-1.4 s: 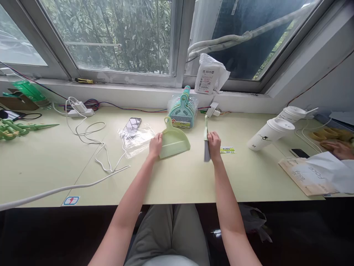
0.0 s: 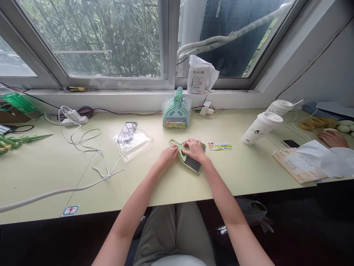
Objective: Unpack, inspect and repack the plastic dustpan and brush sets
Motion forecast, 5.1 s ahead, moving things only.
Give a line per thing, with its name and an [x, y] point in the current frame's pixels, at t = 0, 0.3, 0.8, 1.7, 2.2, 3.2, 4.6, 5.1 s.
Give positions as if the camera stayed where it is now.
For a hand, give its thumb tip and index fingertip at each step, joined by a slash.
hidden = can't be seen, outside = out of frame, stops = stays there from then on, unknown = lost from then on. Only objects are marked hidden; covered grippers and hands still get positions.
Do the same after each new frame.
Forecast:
light green dustpan: [187, 155] [187, 151] [187, 152] [168, 140] [167, 136] [170, 138] [173, 135] [176, 133]
green hand brush with grey bristles: [189, 157] [188, 153] [188, 154] [168, 140] [167, 136] [169, 137] [173, 135] [176, 133]
clear plastic bag: [133, 143] [133, 143] [133, 143] [133, 143] [133, 143] [133, 143] [141, 132] [163, 126]
colourful paper label card: [220, 146] [220, 146] [220, 146] [209, 141] [169, 140] [175, 139] [174, 138] [178, 136]
left hand: [178, 150]/[177, 154] [173, 150]/[178, 148] [171, 149]/[177, 149] [161, 137]/[164, 137] [166, 142]/[163, 136] [159, 137]/[158, 133] [149, 136]/[137, 136] [162, 136]/[156, 129]
right hand: [183, 148]/[185, 148] [181, 149]/[182, 148] [180, 150]/[182, 149] [207, 139]/[207, 137] [164, 148]/[167, 136] [177, 141]/[178, 140] [179, 141]/[181, 140] [182, 139]/[184, 138]

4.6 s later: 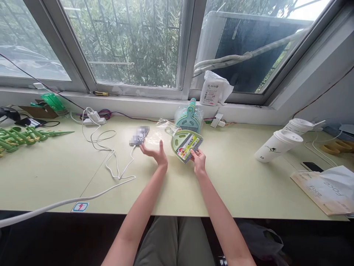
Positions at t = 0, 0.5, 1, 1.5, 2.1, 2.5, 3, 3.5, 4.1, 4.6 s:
light green dustpan: [185, 143] [188, 141] [189, 140] [190, 141] [191, 144] [189, 143] [190, 144] [178, 142] [185, 148] [195, 141]
green hand brush with grey bristles: [185, 143] [188, 141] [189, 140] [190, 141] [191, 144] [189, 143] [191, 144] [178, 141] [185, 147] [196, 141]
clear plastic bag: [157, 137] [178, 133] [184, 137] [188, 140] [190, 145] [188, 144] [190, 145] [179, 144] [184, 150] [195, 143]
colourful paper label card: [188, 146] [191, 145] [192, 145] [192, 147] [192, 153] [190, 150] [193, 150] [179, 148] [184, 154] [195, 148]
left hand: [161, 141]/[150, 140] [175, 143]/[168, 136] [185, 149]/[187, 146] [184, 147]/[185, 142] [185, 153]/[182, 140] [185, 156]/[184, 148] [184, 152]/[184, 145] [171, 147]/[173, 145] [179, 154]/[179, 147] [186, 155]/[186, 148]
right hand: [191, 149]/[192, 149] [194, 148]/[195, 147] [193, 148]/[195, 147] [193, 148]/[195, 147] [204, 145]/[204, 147] [194, 149]/[195, 145] [195, 149]/[197, 146] [196, 151]/[195, 144] [193, 151]/[199, 142] [201, 151]/[206, 148]

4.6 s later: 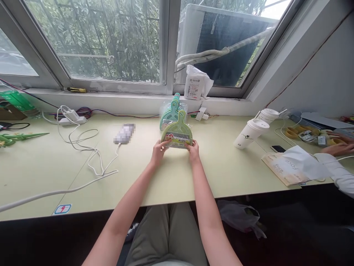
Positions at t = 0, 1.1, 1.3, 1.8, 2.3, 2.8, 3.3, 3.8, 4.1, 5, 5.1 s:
light green dustpan: [178, 134] [171, 120] stops
green hand brush with grey bristles: [178, 134] [171, 120] stops
clear plastic bag: [178, 135] [171, 121] stops
colourful paper label card: [178, 140] [171, 127] stops
black smartphone: [124, 134] [124, 134] [124, 134] [124, 134] [123, 139] [124, 166] [123, 170] [125, 169] [124, 170] [125, 172] [125, 173]
left hand: [170, 148]/[170, 141] [163, 128]/[155, 123] [163, 128]/[158, 124] [141, 133]/[122, 127] [127, 147]/[110, 138] [128, 180]/[107, 169] [126, 185]/[117, 171] [128, 182]/[122, 169] [123, 183]/[114, 171] [129, 186]/[110, 174] [129, 188]/[110, 177]
right hand: [185, 143]/[190, 140] [179, 128]/[187, 120] [178, 130]/[188, 122] [175, 144]/[180, 132] [173, 135]/[182, 124] [175, 132]/[185, 123] [175, 131]/[187, 122] [174, 130]/[186, 121] [175, 127]/[189, 121] [170, 142]/[172, 130] [161, 150]/[159, 139]

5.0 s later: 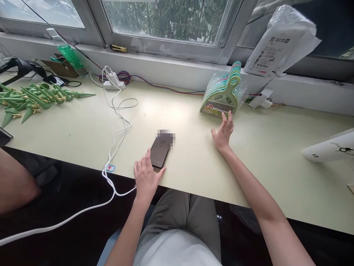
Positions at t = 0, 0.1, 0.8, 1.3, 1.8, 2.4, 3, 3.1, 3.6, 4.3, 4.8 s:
black smartphone: [161, 150] [161, 151] [163, 168] stops
left hand: [165, 166]/[148, 149] [165, 168]/[149, 152] [168, 189]/[151, 172] stops
right hand: [213, 128]/[222, 114] [201, 136]/[203, 122] [187, 155]/[173, 146] [185, 155]/[170, 151] [187, 155]/[171, 149] [187, 155]/[172, 147] [185, 158]/[169, 156] [185, 158]/[169, 155] [188, 156]/[173, 150] [185, 159]/[169, 155] [179, 166]/[168, 167]

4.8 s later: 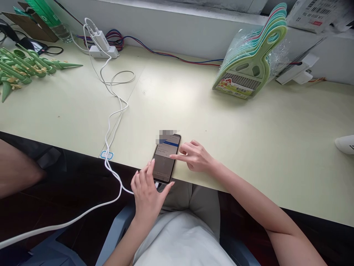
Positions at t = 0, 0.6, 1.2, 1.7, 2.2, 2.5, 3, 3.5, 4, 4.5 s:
light green dustpan: [244, 72] [244, 72] [244, 72] [242, 72] [225, 84] [201, 92] [202, 86] [206, 91] [206, 92] [207, 95]
green hand brush with grey bristles: [245, 72] [245, 72] [245, 72] [243, 70] [227, 81] [203, 89] [203, 83] [208, 87] [207, 88] [209, 92]
clear plastic bag: [245, 74] [245, 74] [245, 74] [242, 73] [224, 87] [201, 95] [202, 91] [207, 94] [206, 94] [207, 98]
colourful paper label card: [235, 87] [235, 87] [235, 87] [229, 84] [217, 96] [197, 105] [199, 102] [203, 104] [203, 104] [204, 108]
black smartphone: [166, 157] [167, 147] [164, 76] [162, 78] stops
left hand: [172, 180]/[152, 161] [165, 164]/[152, 142] [171, 89]/[156, 70] [199, 99]/[198, 93] [201, 95]/[192, 85] [197, 95]/[189, 92] [197, 92]/[189, 87] [199, 90]/[192, 84] [199, 91]/[192, 85] [202, 94]/[196, 89]
right hand: [184, 155]/[171, 157] [216, 122]/[213, 110] [239, 115]/[238, 105] [249, 93]/[257, 88] [235, 96]/[237, 93] [227, 96]/[222, 93] [230, 84]/[221, 77] [237, 87]/[232, 73] [240, 88]/[242, 72] [239, 89]/[241, 76]

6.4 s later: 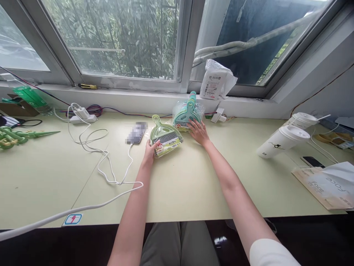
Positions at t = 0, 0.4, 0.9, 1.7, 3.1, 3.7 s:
light green dustpan: [165, 137] [167, 137] [177, 143] [189, 149] [188, 158] [189, 164]
green hand brush with grey bristles: [165, 136] [167, 136] [177, 142] [188, 148] [187, 158] [187, 163]
clear plastic bag: [165, 140] [168, 139] [177, 149] [152, 141] [148, 146] [148, 146]
colourful paper label card: [168, 146] [170, 147] [187, 165] [205, 160] [269, 162] [269, 162]
left hand: [160, 140]/[156, 136] [162, 141]/[158, 136] [173, 150]/[167, 141] [142, 140]/[147, 140] [177, 147]/[179, 145] [183, 151]/[186, 147]
right hand: [191, 131]/[187, 123] [186, 139]/[181, 134] [189, 151]/[186, 154] [199, 151]/[199, 147] [227, 144]/[219, 149] [196, 152]/[193, 154]

